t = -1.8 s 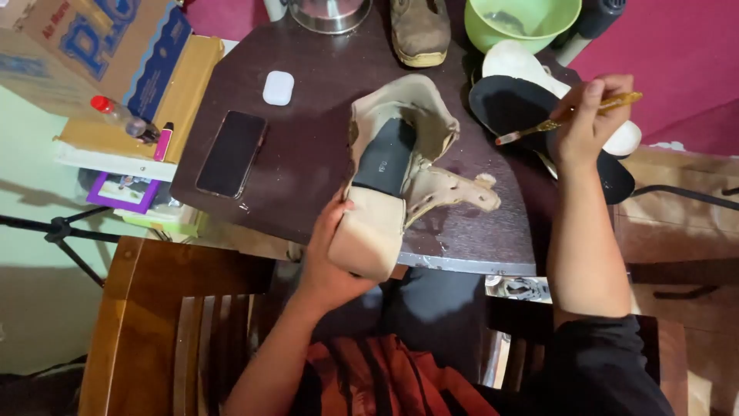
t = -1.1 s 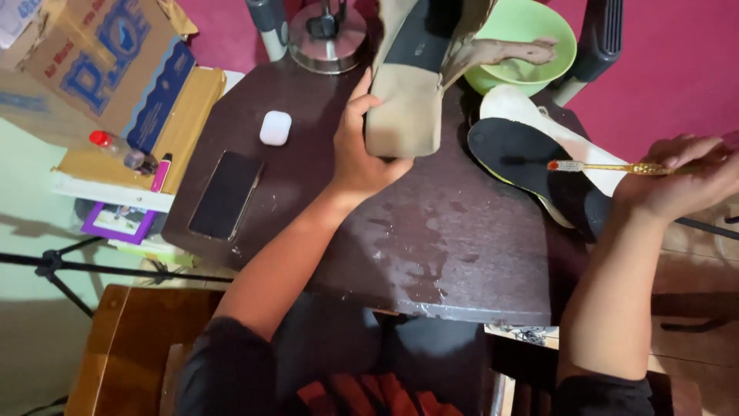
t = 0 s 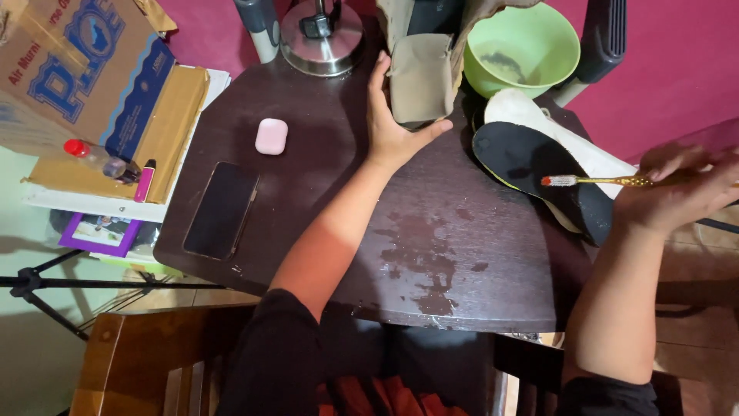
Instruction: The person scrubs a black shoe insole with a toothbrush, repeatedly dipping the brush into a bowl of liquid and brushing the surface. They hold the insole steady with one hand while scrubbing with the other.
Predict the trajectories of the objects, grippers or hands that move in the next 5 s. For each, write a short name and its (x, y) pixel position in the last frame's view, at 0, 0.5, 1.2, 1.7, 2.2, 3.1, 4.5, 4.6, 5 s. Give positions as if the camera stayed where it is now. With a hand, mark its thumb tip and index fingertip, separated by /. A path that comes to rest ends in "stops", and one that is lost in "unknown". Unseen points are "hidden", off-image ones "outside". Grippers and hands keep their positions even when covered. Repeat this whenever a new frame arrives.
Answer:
beige boot: (424, 52) (420, 98) stops
yellow toothbrush: (624, 180) (687, 209) (664, 260) (567, 305) (577, 270) (594, 206) (438, 311) (469, 299) (452, 307)
black insole: (540, 169) (540, 169) (539, 169) (436, 265) (417, 265) (415, 261) (417, 256) stops
left hand: (448, 120)/(382, 59) (456, 125)/(387, 61) (406, 316)/(417, 255) (383, 312)/(412, 248) (347, 301)/(357, 276) (346, 329)/(369, 257) (346, 337)/(376, 272) stops
right hand: (729, 150)/(692, 176) outside (553, 221)/(590, 174) (462, 303)/(470, 270) unknown

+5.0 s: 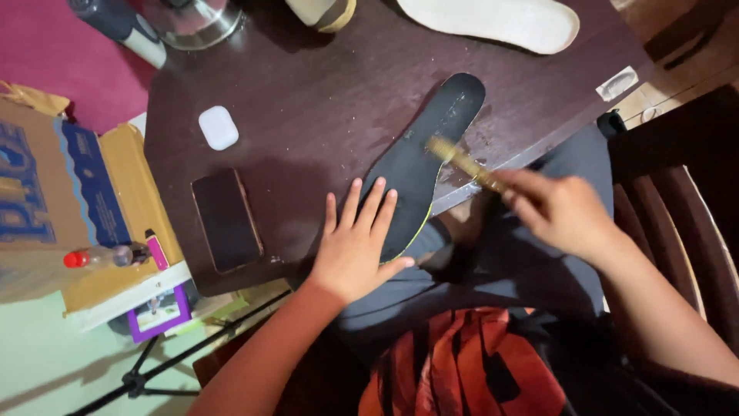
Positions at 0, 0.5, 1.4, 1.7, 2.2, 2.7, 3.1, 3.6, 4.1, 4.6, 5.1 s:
yellow toothbrush: (485, 178) (488, 171) (457, 208) (481, 187) (464, 196) (473, 190) (432, 239) (452, 226) (444, 234) (440, 231) (446, 205)
black insole: (420, 158) (423, 158) (421, 151) (432, 142) (427, 142) (427, 146) (431, 144) (435, 143) (430, 144) (429, 141) (424, 142)
left hand: (413, 263)/(392, 195) (405, 264)/(377, 197) (396, 253)/(372, 194) (394, 234)/(377, 193) (381, 265)/(379, 207) (388, 271)/(380, 207) (385, 274)/(375, 206) (385, 274)/(378, 206) (381, 262)/(370, 209) (377, 249)/(363, 217) (379, 249)/(361, 191)
right hand: (522, 194)/(504, 168) (517, 209)/(505, 179) (487, 238)/(476, 213) (501, 229)/(490, 206) (482, 238)/(473, 222) (492, 235)/(483, 217) (483, 256)/(465, 236) (494, 241)/(475, 215) (486, 245)/(466, 224) (469, 254)/(456, 232) (468, 247)/(452, 225)

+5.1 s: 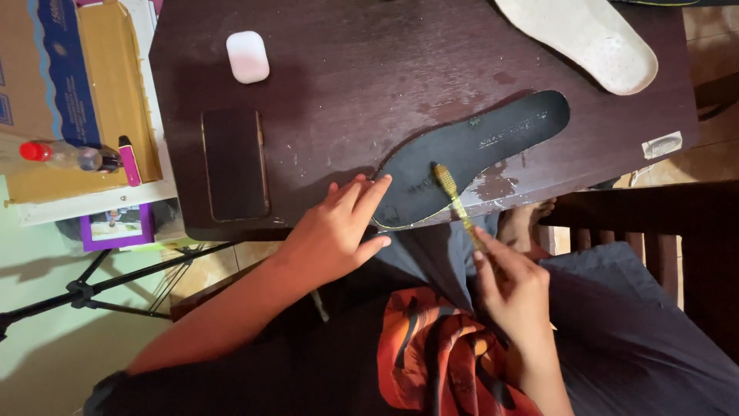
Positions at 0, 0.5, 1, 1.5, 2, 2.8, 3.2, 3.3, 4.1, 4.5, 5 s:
yellow toothbrush: (465, 220) (461, 222) (434, 243) (425, 223) (456, 182) (469, 177) (474, 194) (509, 168) (531, 174) (456, 217) (458, 233)
left hand: (385, 242)/(386, 180) (395, 263)/(398, 231) (371, 278)/(377, 227) (374, 281)/(377, 231) (372, 279)/(393, 220) (377, 281)/(394, 221) (378, 281)/(395, 220) (380, 281)/(396, 219) (378, 282)/(395, 220) (378, 281)/(395, 219) (374, 276)/(387, 221)
right hand: (474, 268)/(466, 241) (476, 256)/(471, 232) (471, 260)/(456, 240) (449, 256)/(436, 235) (465, 237)/(456, 224) (483, 212)/(476, 187) (495, 223)/(490, 209) (513, 212)/(512, 200) (532, 223)/(527, 208) (485, 245)/(477, 225) (486, 259)/(474, 239)

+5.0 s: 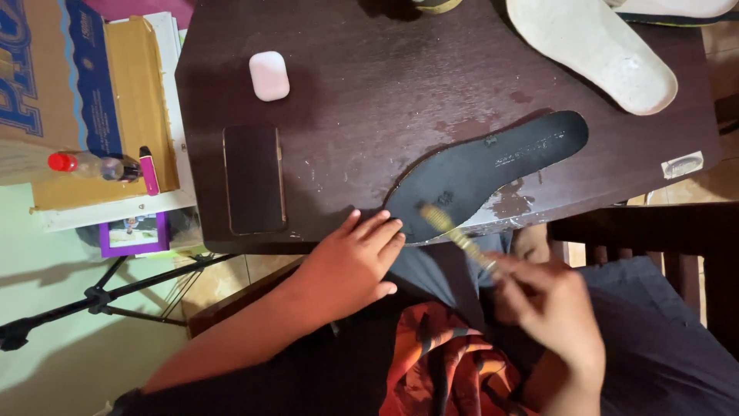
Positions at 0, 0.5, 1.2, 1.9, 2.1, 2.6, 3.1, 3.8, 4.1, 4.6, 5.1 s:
yellow toothbrush: (473, 250) (452, 262) (470, 263) (464, 245) (490, 228) (512, 184) (515, 185) (419, 236) (430, 226) (500, 197) (524, 201)
black insole: (483, 168) (483, 168) (482, 170) (483, 167) (483, 168) (479, 169) (478, 170) (480, 170) (481, 167) (474, 173) (450, 193)
left hand: (388, 291)/(401, 235) (386, 277)/(393, 222) (385, 269)/(390, 220) (380, 280)/(396, 228) (382, 281)/(393, 231) (380, 277)/(399, 228) (382, 280)/(396, 231) (385, 272)/(394, 232) (386, 271)/(394, 231) (393, 249)/(397, 214) (343, 235)/(351, 217)
right hand: (503, 277)/(490, 256) (496, 292)/(480, 267) (505, 290)/(488, 269) (505, 278)/(491, 254) (516, 263)/(507, 242) (513, 226)/(509, 204) (517, 229)/(512, 214) (460, 252)/(450, 247) (466, 252)/(459, 237) (496, 239)/(490, 222) (534, 236)/(528, 217)

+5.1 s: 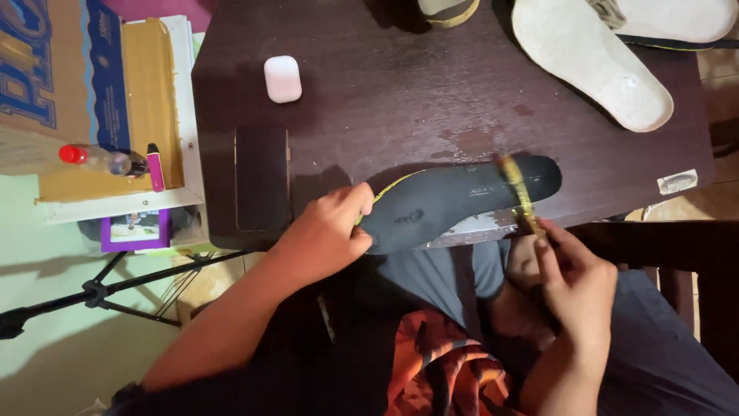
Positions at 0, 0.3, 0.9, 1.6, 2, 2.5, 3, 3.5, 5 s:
yellow toothbrush: (527, 208) (492, 225) (546, 229) (551, 213) (548, 218) (576, 234) (531, 233) (498, 246) (498, 225)
left hand: (350, 233)/(359, 216) (373, 233)/(387, 198) (370, 235)/(413, 222) (387, 272)/(425, 223) (387, 269)/(425, 229) stops
right hand: (535, 242)/(529, 224) (514, 257)/(508, 234) (552, 271)/(549, 247) (550, 251)/(549, 227) (549, 257)/(548, 239) (581, 279)/(579, 257) (555, 278)/(554, 257) (528, 281)/(520, 259) (510, 272)/(498, 259)

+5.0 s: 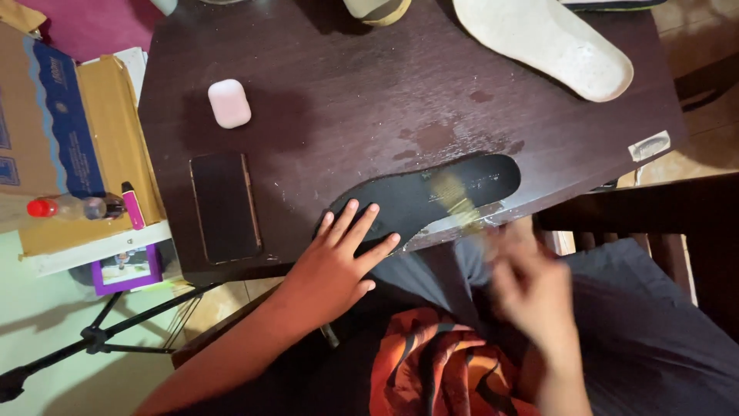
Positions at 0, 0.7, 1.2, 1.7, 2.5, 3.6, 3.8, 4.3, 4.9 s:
yellow toothbrush: (471, 222) (422, 231) (481, 199) (462, 213) (488, 241) (494, 218) (457, 239) (417, 239) (418, 236)
black insole: (418, 200) (416, 201) (420, 199) (419, 197) (421, 200) (431, 194) stops
left hand: (368, 285)/(397, 239) (368, 285)/(396, 239) (370, 284)/(398, 237) (374, 274)/(396, 233) (364, 266)/(355, 197) (368, 257)/(354, 197) (361, 257)/(351, 191) (359, 254)/(354, 182) (359, 254)/(356, 185)
right hand: (489, 269)/(476, 257) (454, 261)/(445, 247) (484, 248)/(477, 224) (474, 253)/(465, 230) (514, 276)/(500, 253) (510, 264)/(501, 240) (485, 272)/(470, 255) (463, 261)/(451, 267) (461, 258)/(441, 246)

